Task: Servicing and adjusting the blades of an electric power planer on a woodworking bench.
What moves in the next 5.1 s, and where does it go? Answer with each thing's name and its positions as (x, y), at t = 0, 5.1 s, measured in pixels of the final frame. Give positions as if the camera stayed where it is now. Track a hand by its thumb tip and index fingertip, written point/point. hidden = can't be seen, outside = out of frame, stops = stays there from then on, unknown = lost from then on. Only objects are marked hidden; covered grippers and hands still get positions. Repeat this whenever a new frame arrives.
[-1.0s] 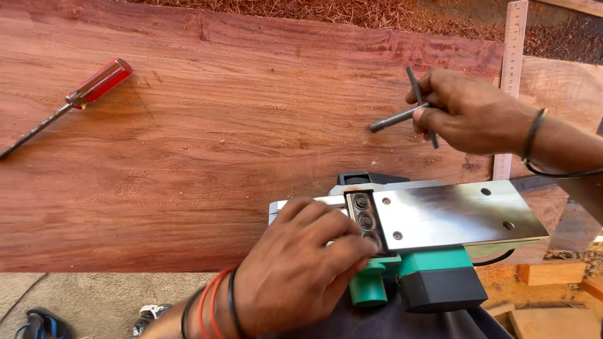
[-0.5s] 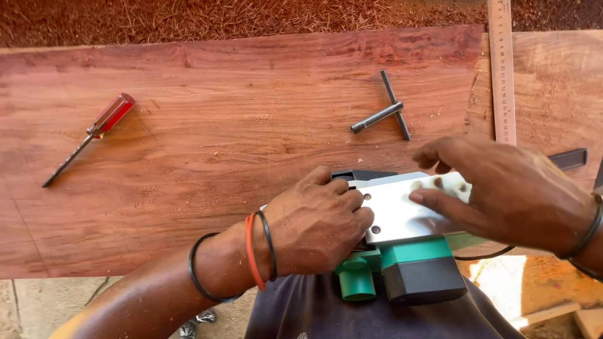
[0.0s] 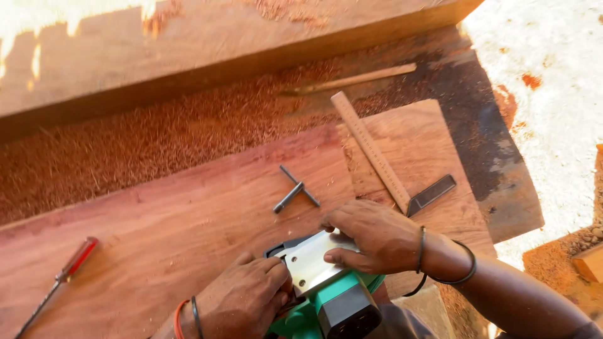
green electric planer: (325, 278) (294, 272)
left hand: (285, 305)/(285, 292) (313, 265)/(308, 230)

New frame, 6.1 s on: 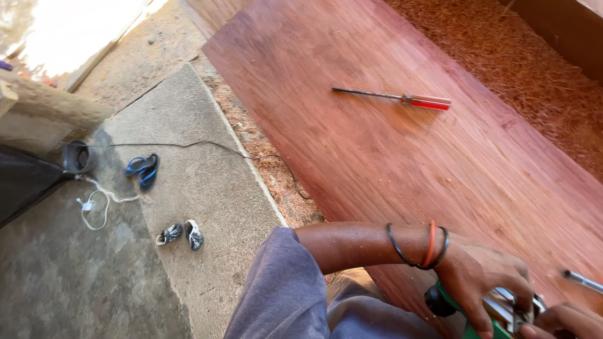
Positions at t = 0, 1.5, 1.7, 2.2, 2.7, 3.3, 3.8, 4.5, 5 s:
green electric planer: (490, 314) outside outside outside outside outside outside stops
small black bolt: hidden (530, 321) hidden hidden hidden (576, 265) (578, 255) stops
small black bolt: hidden hidden hidden hidden hidden (545, 293) (543, 294) (549, 292) (558, 297)
left hand: (482, 334)/(524, 317) (485, 325)/(530, 300) (485, 325)/(529, 301) (486, 326)/(534, 302) (485, 325)/(530, 301) (486, 326)/(538, 303) (485, 326)/(537, 287) (487, 328)/(529, 275) (459, 213)/(455, 185)
right hand: (532, 332)/(542, 326) (555, 337)/(537, 310) (551, 333)/(537, 318) (548, 337)/(537, 321) (532, 331)/(538, 313) (577, 274)/(582, 268) (530, 301)/(533, 294) (538, 304)/(535, 294) (544, 303)/(534, 297)

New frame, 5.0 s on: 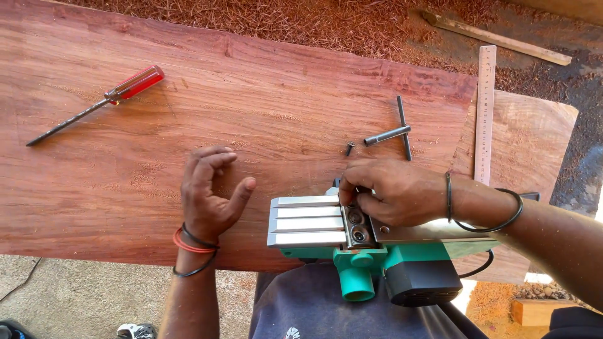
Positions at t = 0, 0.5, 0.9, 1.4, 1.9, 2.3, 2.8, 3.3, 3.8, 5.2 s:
left hand: (257, 180)/(234, 156) (260, 180)/(241, 161) stops
right hand: (358, 200)/(352, 199) (356, 203)/(356, 197) (358, 202)/(356, 193) (363, 198)/(352, 194) (363, 200)/(350, 194) (360, 202)/(358, 192) (363, 197)/(356, 187) (365, 203)/(351, 189) (361, 197)/(355, 196) (354, 203)/(356, 194)

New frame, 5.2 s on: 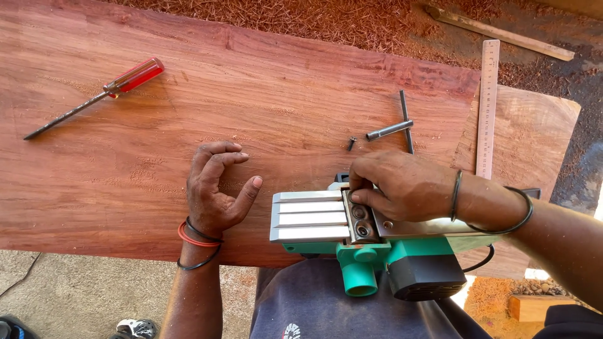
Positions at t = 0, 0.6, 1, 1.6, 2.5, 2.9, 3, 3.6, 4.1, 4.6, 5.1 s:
green electric planer: (390, 234) (390, 234) (390, 234) (390, 234) (390, 234) (390, 234) (390, 234) (405, 233) stops
small black bolt: (355, 195) (360, 134) stops
left hand: (260, 176)/(244, 158) (259, 175)/(243, 158) (258, 174)/(242, 157) (258, 175)/(243, 157) (258, 175)/(243, 158) (310, 191)/(312, 180) (341, 208)/(345, 200) (366, 218)/(364, 206) (367, 216)/(365, 205) (363, 218)/(348, 210) (365, 215)/(354, 206)
right hand: (358, 199)/(360, 190) (364, 135)/(361, 129) (357, 209)/(363, 200) (361, 210)/(357, 204) (355, 211)/(360, 204) (388, 209)/(368, 180) (399, 213)/(382, 178) (426, 229)/(419, 197) (421, 231)/(417, 198) stops

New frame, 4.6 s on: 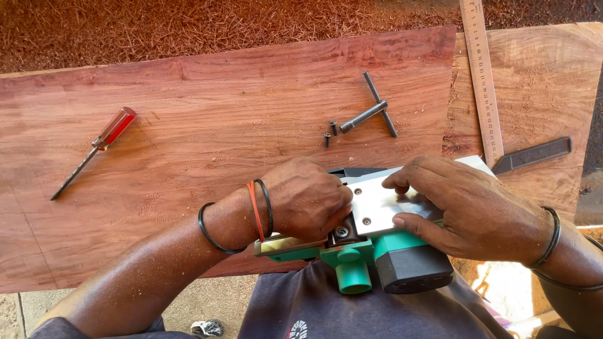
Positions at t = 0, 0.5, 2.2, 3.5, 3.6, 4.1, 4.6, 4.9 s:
left hand: (342, 215)/(327, 209) (338, 213)/(328, 205) (337, 215)/(330, 204) (334, 212)/(328, 201) (338, 214)/(321, 207) (332, 214)/(328, 202) (340, 217)/(327, 198) (342, 217)/(328, 195)
right hand: (399, 222)/(394, 187) (398, 221)/(394, 186) (509, 293)/(478, 203) (423, 251)/(408, 179) stops

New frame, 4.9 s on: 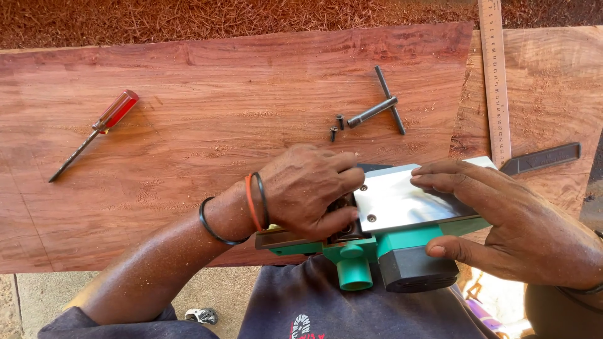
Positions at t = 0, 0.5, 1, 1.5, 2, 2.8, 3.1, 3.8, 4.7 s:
three-hole blade clamp plate: (345, 209) (345, 209) (345, 209) (345, 209) (341, 203) (273, 120) (271, 94) (274, 67) (281, 73)
small black bolt: hidden hidden hidden (343, 205) hidden hidden hidden (256, 91) (247, 97)
left hand: (355, 212)/(341, 189) (347, 209)/(339, 195) (350, 206)/(334, 196) (342, 207)/(343, 188) (336, 186)/(328, 178) (292, 125)/(277, 127) (290, 103)/(264, 119) (271, 89)/(248, 99) (324, 270)/(339, 231)
right hand: (436, 249)/(422, 177) (433, 250)/(422, 176) (431, 251)/(419, 178) (431, 250)/(417, 179) (386, 248)/(372, 193) (315, 136)/(301, 125) (296, 104)/(300, 103) (310, 86)/(307, 80) (404, 237)/(384, 202)

